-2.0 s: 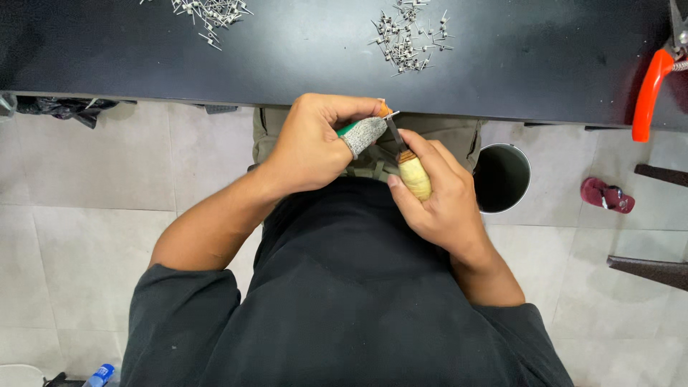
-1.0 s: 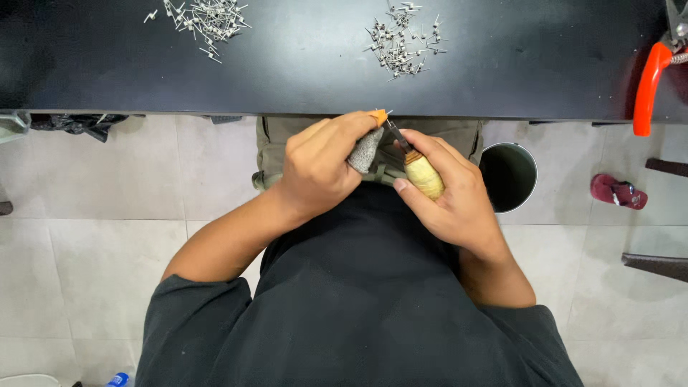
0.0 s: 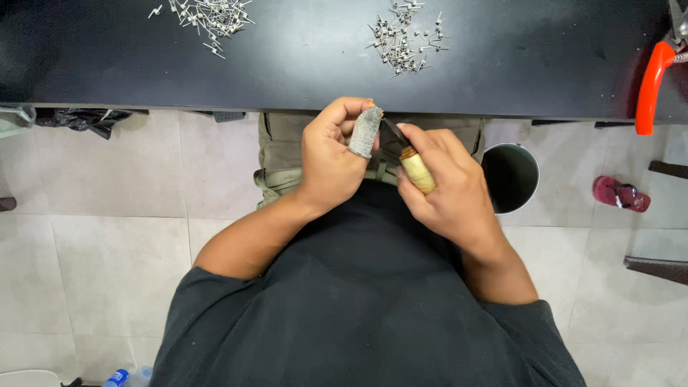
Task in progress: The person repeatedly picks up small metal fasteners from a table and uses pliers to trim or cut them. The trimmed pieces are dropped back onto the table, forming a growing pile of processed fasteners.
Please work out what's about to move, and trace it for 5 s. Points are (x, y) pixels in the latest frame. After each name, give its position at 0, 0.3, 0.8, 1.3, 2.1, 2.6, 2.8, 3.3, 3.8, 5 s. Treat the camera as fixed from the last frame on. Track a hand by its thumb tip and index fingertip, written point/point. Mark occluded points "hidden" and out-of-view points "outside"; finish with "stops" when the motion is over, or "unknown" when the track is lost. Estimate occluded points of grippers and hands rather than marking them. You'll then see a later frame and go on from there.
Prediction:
pliers with yellow taped handle: (414, 166) (429, 162) (435, 193) (443, 155) (448, 2) (554, 26) (504, 101) (430, 160) (418, 162) (416, 168)
green-handled pin holder tool: hidden hidden hidden hidden (232, 66) (376, 141) (371, 137) (358, 129) (354, 130) (348, 124)
small metal fastener: (377, 112) (375, 145) (370, 217) (360, 196) hidden hidden hidden hidden hidden hidden
small metal fastener: hidden hidden hidden hidden hidden hidden (436, 122) (399, 106) (393, 107) (392, 108)
left hand: (374, 116)/(380, 114) (366, 145)/(373, 128) (360, 214)/(358, 215) (352, 206)/(361, 178) (252, 32)/outside (403, 133)/(412, 113) (405, 133)/(429, 125) (396, 124)/(404, 105) (390, 126)/(394, 106) (378, 120)/(391, 103)
right hand: (402, 167)/(402, 128) (424, 162)/(415, 127) (425, 174)/(400, 186) (412, 157)/(407, 155) (446, 26)/outside (493, 46)/(526, 10) (442, 122)/(475, 87) (406, 164)/(429, 106) (394, 166)/(406, 122) (397, 166)/(404, 128)

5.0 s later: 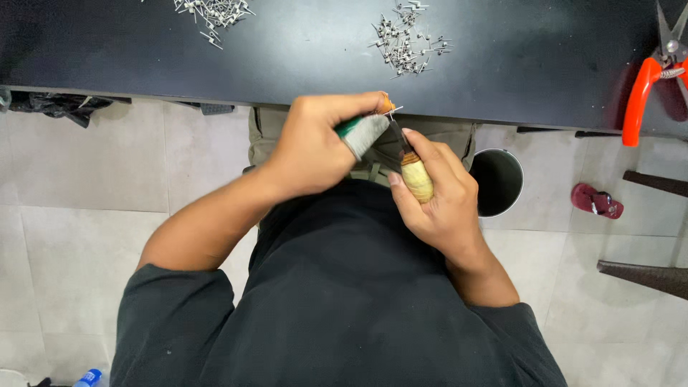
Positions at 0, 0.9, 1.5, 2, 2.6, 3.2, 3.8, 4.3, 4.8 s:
pliers with yellow taped handle: (414, 171) (432, 178) (461, 39) (511, 23) (483, 131) (412, 166) stops
green-handled pin holder tool: (348, 125) (347, 117) (215, 33) (370, 121) (359, 126) (349, 130) (342, 129) (336, 128) (342, 126)
left hand: (379, 122)/(393, 105) (373, 119)/(389, 103) (235, 29)/outside (391, 120)/(406, 97) (395, 136)/(430, 125) (382, 122)/(387, 104) (359, 115)/(387, 105) (375, 127)/(390, 110) (370, 111)/(383, 101)
right hand: (394, 169)/(404, 131) (403, 186)/(406, 143) (453, 45)/(455, 26) (464, 29)/(495, 10) (431, 132)/(459, 112) (389, 169)/(403, 127) (392, 169)/(401, 128) (391, 163)/(398, 124) (394, 162)/(403, 122)

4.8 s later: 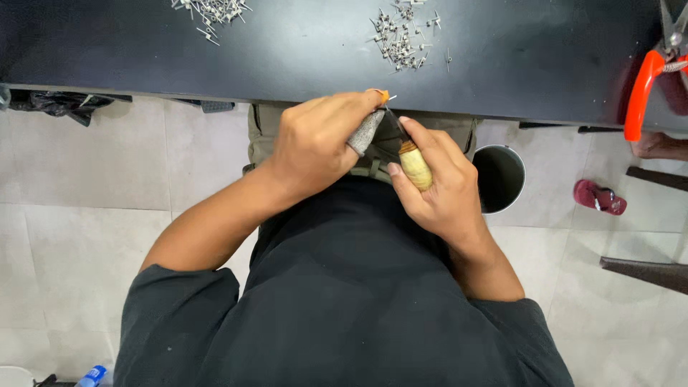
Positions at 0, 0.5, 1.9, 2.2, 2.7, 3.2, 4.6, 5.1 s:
pliers with yellow taped handle: (413, 162) (414, 167) (412, 172) (411, 173) (577, 50) stops
orange-handled snips: (665, 66) (665, 66) (665, 66) (665, 66) (672, 66) outside (420, 146) (428, 150)
green-handled pin holder tool: (341, 123) (347, 122) (349, 124) (351, 130) (359, 137) (367, 137) (391, 144) (393, 143)
small metal fastener: (388, 101) (386, 106) (387, 108) (390, 117) (383, 83) (396, 79) (412, 84) hidden
left hand: (369, 108)/(382, 98) (376, 118)/(387, 98) (375, 118)/(387, 102) (376, 128)/(387, 111) (378, 109)/(376, 90) (395, 94)/(385, 85) (407, 103)/(406, 93) (406, 98)/(415, 89)
right hand: (394, 159)/(402, 119) (392, 174)/(399, 129) (392, 175)/(399, 133) (390, 179)/(397, 136) (643, 67)/outside outside (398, 186)/(433, 127) (415, 189)/(449, 124)

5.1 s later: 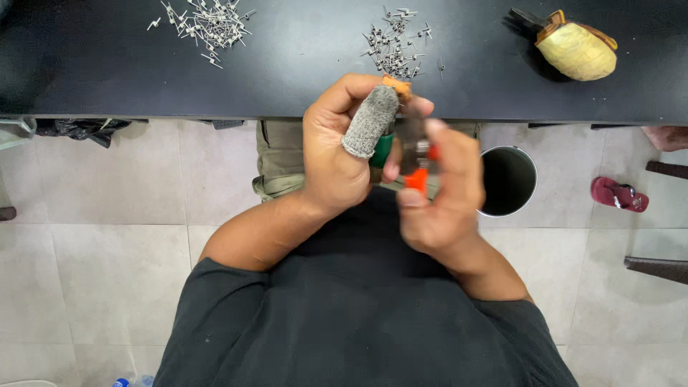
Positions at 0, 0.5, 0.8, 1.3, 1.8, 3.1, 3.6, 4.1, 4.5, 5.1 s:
pliers with yellow taped handle: (571, 47) (571, 47) (558, 42) (483, 55) (535, 67) (415, 173) (412, 172) (413, 174) (411, 174) (406, 173)
orange-handled snips: (416, 154) (674, 34) (663, 50) stops
green-handled pin holder tool: (382, 149) (161, 24) (148, 21) (336, 127) hidden (349, 138) hidden hidden hidden (346, 137)
left hand: (390, 106)/(399, 96) (190, 52)/(150, 18) (182, 20)/(141, 18) (367, 125)/(370, 97) (397, 133)/(414, 121) (382, 130)/(389, 106) (347, 118)/(380, 105) (352, 122)/(378, 110) (361, 125)/(379, 114) (368, 135)/(380, 118)
right hand: (408, 192)/(438, 128) (647, 39)/outside (532, 59)/(551, 1) (457, 63)/(468, 43) (477, 89)/(509, 52) (390, 177)/(401, 133) (392, 171)/(401, 130) (392, 171)/(399, 131) (390, 172)/(397, 131) (385, 177)/(391, 134)

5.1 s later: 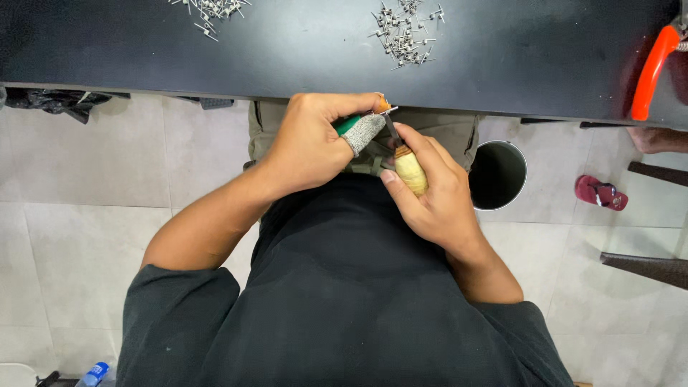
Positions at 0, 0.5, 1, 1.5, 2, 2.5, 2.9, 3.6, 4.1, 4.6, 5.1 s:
pliers with yellow taped handle: (407, 164) (422, 163) (418, 165) (410, 166) (438, 182) (422, 199) (431, 194) (532, 46) (566, 39) stops
orange-handled snips: (667, 54) (667, 54) (667, 54) (667, 54) (667, 54) (667, 54) (667, 54) (667, 54) (534, 93) (405, 132) (397, 133)
green-handled pin holder tool: (348, 125) (353, 126) (349, 138) hidden hidden hidden hidden hidden (354, 138) (368, 143) (365, 142)
small metal fastener: (389, 111) (386, 99) (378, 114) (372, 108) (369, 193) (368, 206) (370, 210) (354, 122) (343, 59) (368, 74) (368, 76)
left hand: (371, 123)/(386, 105) (371, 112)/(380, 102) (373, 126)/(368, 94) (366, 122)/(370, 105) (360, 196)/(351, 193) (361, 202)/(350, 206) (358, 210)/(348, 211) (364, 130)/(365, 134) (354, 97)/(359, 74) (370, 89)/(378, 90) (365, 92)/(372, 90)
right hand: (386, 169)/(395, 123) (396, 170)/(404, 121) (395, 172)/(400, 128) (396, 165)/(395, 124) (418, 178)/(409, 173) (407, 186)/(393, 188) (414, 185)/(405, 184) (505, 62)/(547, 1) unknown

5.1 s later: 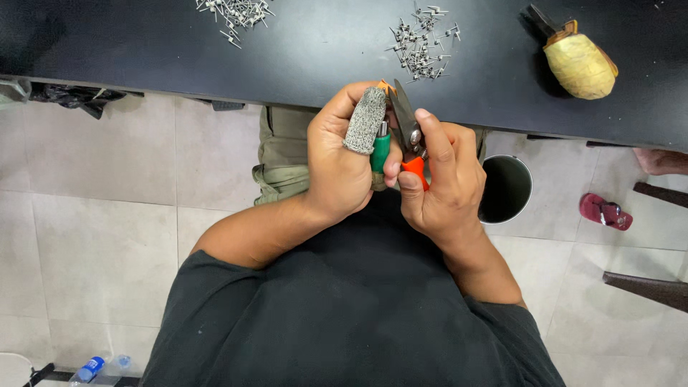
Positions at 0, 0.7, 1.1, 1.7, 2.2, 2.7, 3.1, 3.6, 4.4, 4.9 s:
pliers with yellow taped handle: (576, 60) (576, 60) (599, 28) (496, 31) (514, 133) (451, 169) (430, 173) (432, 174) (429, 172) (426, 176)
orange-handled snips: (413, 144) (665, 60) (669, 66) stops
green-handled pin holder tool: (381, 152) (201, 23) (269, 74) (356, 143) (362, 138) (368, 133) (366, 133) hidden hidden (362, 124)
left hand: (383, 104)/(390, 102) (216, 17)/outside (303, 49)/(289, 17) (389, 139)/(393, 116) (412, 145)/(445, 142) (405, 130)/(414, 110) (402, 132)/(408, 112) (375, 117)/(408, 106) (381, 118)/(402, 110) (392, 122)/(406, 103)
right hand: (406, 173)/(425, 114) (647, 76)/outside (555, 43)/outside (478, 47)/(481, 20) (453, 137)/(485, 109) (421, 168)/(451, 114) (404, 174)/(418, 131) (408, 173)/(421, 131) (406, 169)/(418, 128) (405, 178)/(415, 135)

